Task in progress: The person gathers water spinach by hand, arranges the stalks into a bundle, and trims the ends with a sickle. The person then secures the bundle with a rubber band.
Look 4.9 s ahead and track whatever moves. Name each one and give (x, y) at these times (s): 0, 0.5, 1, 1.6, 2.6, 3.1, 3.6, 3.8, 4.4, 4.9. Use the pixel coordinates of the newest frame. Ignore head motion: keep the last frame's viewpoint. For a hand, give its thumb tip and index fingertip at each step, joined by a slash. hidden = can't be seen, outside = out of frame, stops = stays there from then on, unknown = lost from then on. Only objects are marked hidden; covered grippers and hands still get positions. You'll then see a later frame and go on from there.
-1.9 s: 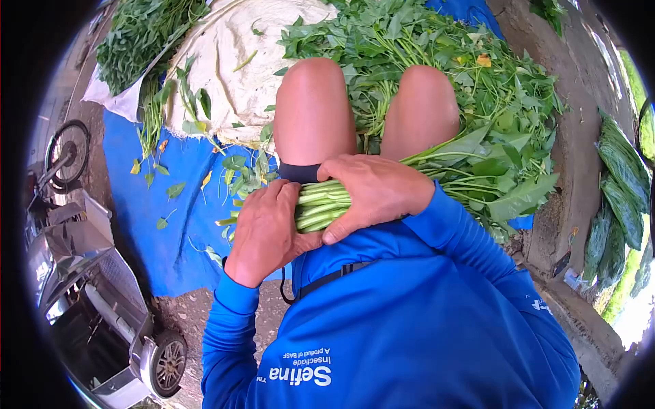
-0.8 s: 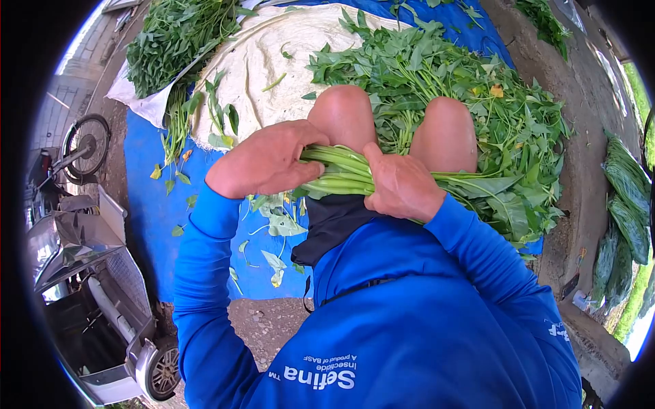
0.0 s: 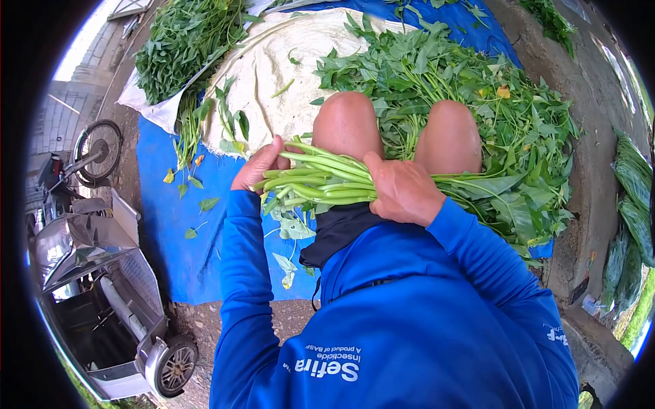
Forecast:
bundle of water spinach: (404, 187) (413, 87) (344, 213) (412, 203) (399, 187) (372, 180) (384, 182) (372, 180) (383, 176) (407, 179)
left hand: (276, 136)/(295, 156) (345, 110)/(328, 3) (403, 203)/(412, 153) (442, 201)/(440, 171) (412, 141)/(416, 152) (387, 160)/(397, 144) (395, 167)/(398, 145) (382, 164)/(392, 143) (400, 169)/(405, 145) (432, 168)/(427, 145)
right hand: (382, 197)/(379, 172) (359, 101)/outside (395, 263)/(419, 146) (460, 159)/(459, 163) (455, 155)/(448, 146) (431, 139)/(431, 153) (420, 106)/(417, 95) (421, 118)/(424, 131) (422, 115)/(436, 79) (434, 103)/(429, 68)

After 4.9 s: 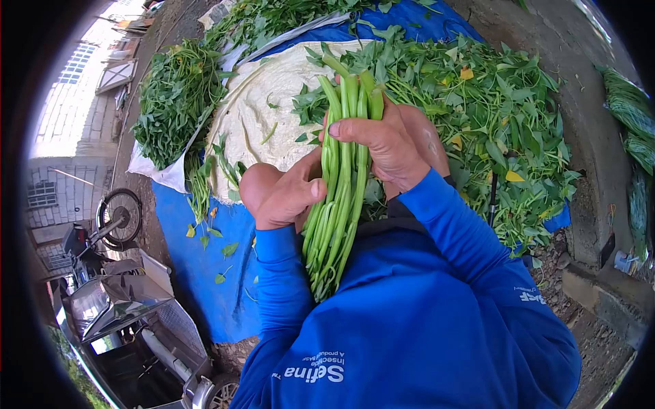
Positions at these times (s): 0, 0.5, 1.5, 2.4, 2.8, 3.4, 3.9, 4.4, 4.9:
bundle of water spinach: (338, 199) (306, 216) (115, 286) (447, 184) (451, 180) (442, 183) (444, 181) (422, 179) (409, 169)
sickle with red-tipped handle: (493, 192) (493, 192) (493, 192) (529, 224) (550, 226) (525, 199) (522, 203) (517, 207) (508, 180)
left hand: (352, 184)/(362, 161) (335, 204)/(325, 154) (65, 307)/(51, 278) (465, 195)/(464, 177) (470, 191)/(468, 178) (468, 200)/(475, 172) (468, 197)/(474, 171) (450, 184)/(458, 156) (424, 148)/(434, 128)
right hand: (333, 129)/(333, 96) (286, 125)/(276, 88) (474, 100)/(472, 94) (534, 210)/(524, 205) (554, 211)/(548, 198) (530, 224)/(519, 207) (522, 229)/(516, 212) (507, 204)/(509, 194) (436, 114)/(409, 67)

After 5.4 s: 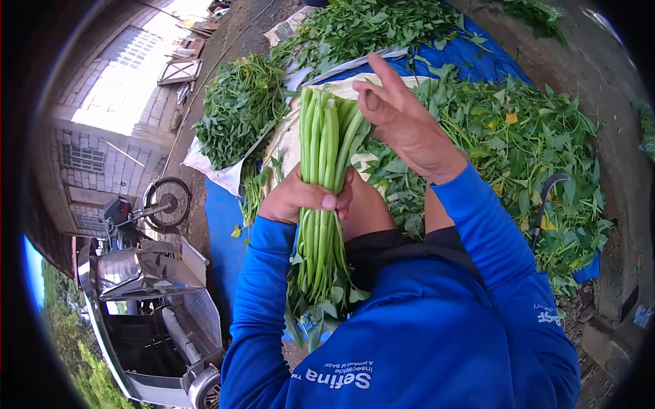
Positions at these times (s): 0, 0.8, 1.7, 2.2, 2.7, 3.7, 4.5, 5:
bundle of water spinach: (321, 215) (350, 232) (369, 228) (374, 231) (348, 226) (334, 223) (331, 220) (329, 217)
left hand: (332, 205)/(349, 177) (340, 224)/(374, 202) (368, 207)/(391, 189) (380, 224)/(395, 209) (363, 198)/(369, 181) (329, 186)/(348, 163) (325, 184)/(346, 162) (329, 173)/(341, 164)
right hand: (356, 109)/(374, 62) (388, 149)/(391, 142) (378, 173)/(383, 168) (374, 167)/(388, 134) (351, 145)/(368, 109) (348, 170)/(349, 169) (344, 161)/(345, 162) (333, 161)/(335, 140)

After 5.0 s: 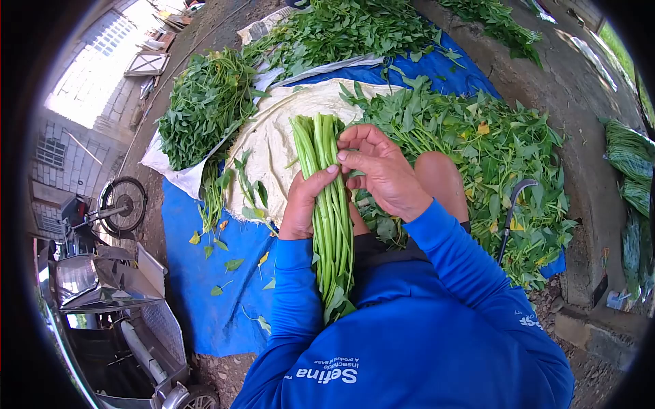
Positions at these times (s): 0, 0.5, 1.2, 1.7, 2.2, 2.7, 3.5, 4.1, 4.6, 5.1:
bundle of water spinach: (330, 215) (336, 218) (333, 216) (328, 237) (122, 207) (395, 273) (460, 224) (444, 236) (429, 244) (427, 232)
left hand: (332, 168)/(340, 160) (335, 167)/(339, 159) (348, 183)/(346, 170) (362, 203)/(352, 175) (73, 192)/(68, 169) (393, 261)/(385, 234) (452, 219)/(445, 209) (446, 232)/(448, 216) (455, 235)/(438, 185) (426, 171)/(443, 192)
right hand: (341, 155)/(341, 133) (341, 148)/(337, 135) (355, 126)/(376, 94) (299, 131)/(309, 94) (466, 127)/(473, 112) (558, 235)/(557, 233) (603, 261)/(601, 266) (529, 221)/(522, 206) (433, 205)/(440, 178) (439, 209)/(445, 182)

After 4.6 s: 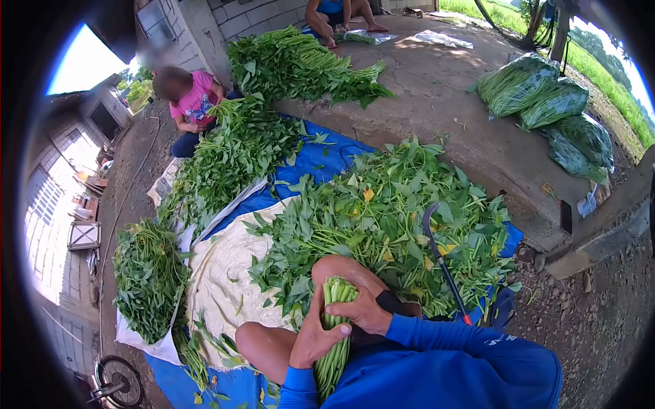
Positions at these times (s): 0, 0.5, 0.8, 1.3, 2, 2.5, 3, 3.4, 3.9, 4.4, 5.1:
bundle of water spinach: (334, 343) (333, 332) (330, 326) (341, 315) (332, 316) (328, 332) (323, 337) (274, 364) (284, 125) (228, 187) (170, 232)
blue rubber band: hidden hidden hidden (331, 288) (309, 314) (330, 307) (329, 323) (263, 341) hidden hidden (106, 136)
left hand: (352, 325)/(329, 288) (315, 283)/(342, 287) (320, 286)/(319, 296) (337, 285)/(332, 301) (352, 311)/(348, 307) (308, 296)/(322, 307) (303, 332)/(296, 305) (273, 362)/(281, 337) (120, 245)/(133, 230) (248, 138)/(204, 52) (161, 226)/(178, 168)
right hand: (329, 309)/(327, 282) (336, 309)/(333, 282) (338, 309)/(339, 284) (366, 311)/(357, 287) (318, 324)/(301, 312) (362, 282)/(355, 297) (325, 300)/(323, 312) (282, 352)/(256, 336) (227, 14)/(230, 4) (146, 18)/(159, 16) (230, 333)/(216, 178)

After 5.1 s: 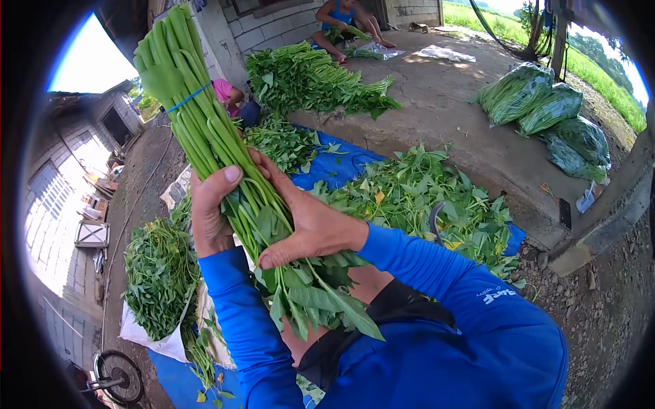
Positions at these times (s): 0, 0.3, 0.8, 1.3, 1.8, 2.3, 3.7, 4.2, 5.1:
bundle of water spinach: (233, 179) (312, 172) (337, 69) hidden hidden hidden hidden hidden hidden
blue rubber band: (188, 98) (304, 100) (353, 35) hidden hidden hidden hidden hidden hidden
single water spinach stalk: hidden hidden hidden hidden (350, 248) (322, 229) (273, 229) (290, 248) (255, 261)
water spinach leaf: hidden hidden hidden hidden hidden hidden (295, 242) (354, 239) hidden
left hand: (232, 169)/(241, 136) (294, 151)/(279, 136) (292, 233)/(287, 230) (266, 224)/(263, 220) (261, 255)/(256, 252) (265, 255)/(264, 255) (285, 243)/(289, 241) (269, 239)/(272, 238) (240, 247)/(245, 250)
right hand: (269, 272)/(269, 149) (316, 223)/(321, 167) (345, 56)/(364, 63) (367, 180)/(369, 180) (355, 254)/(357, 248) (322, 236)/(324, 231) (311, 264)/(313, 257) (350, 234)/(346, 235) (344, 235)/(346, 233)

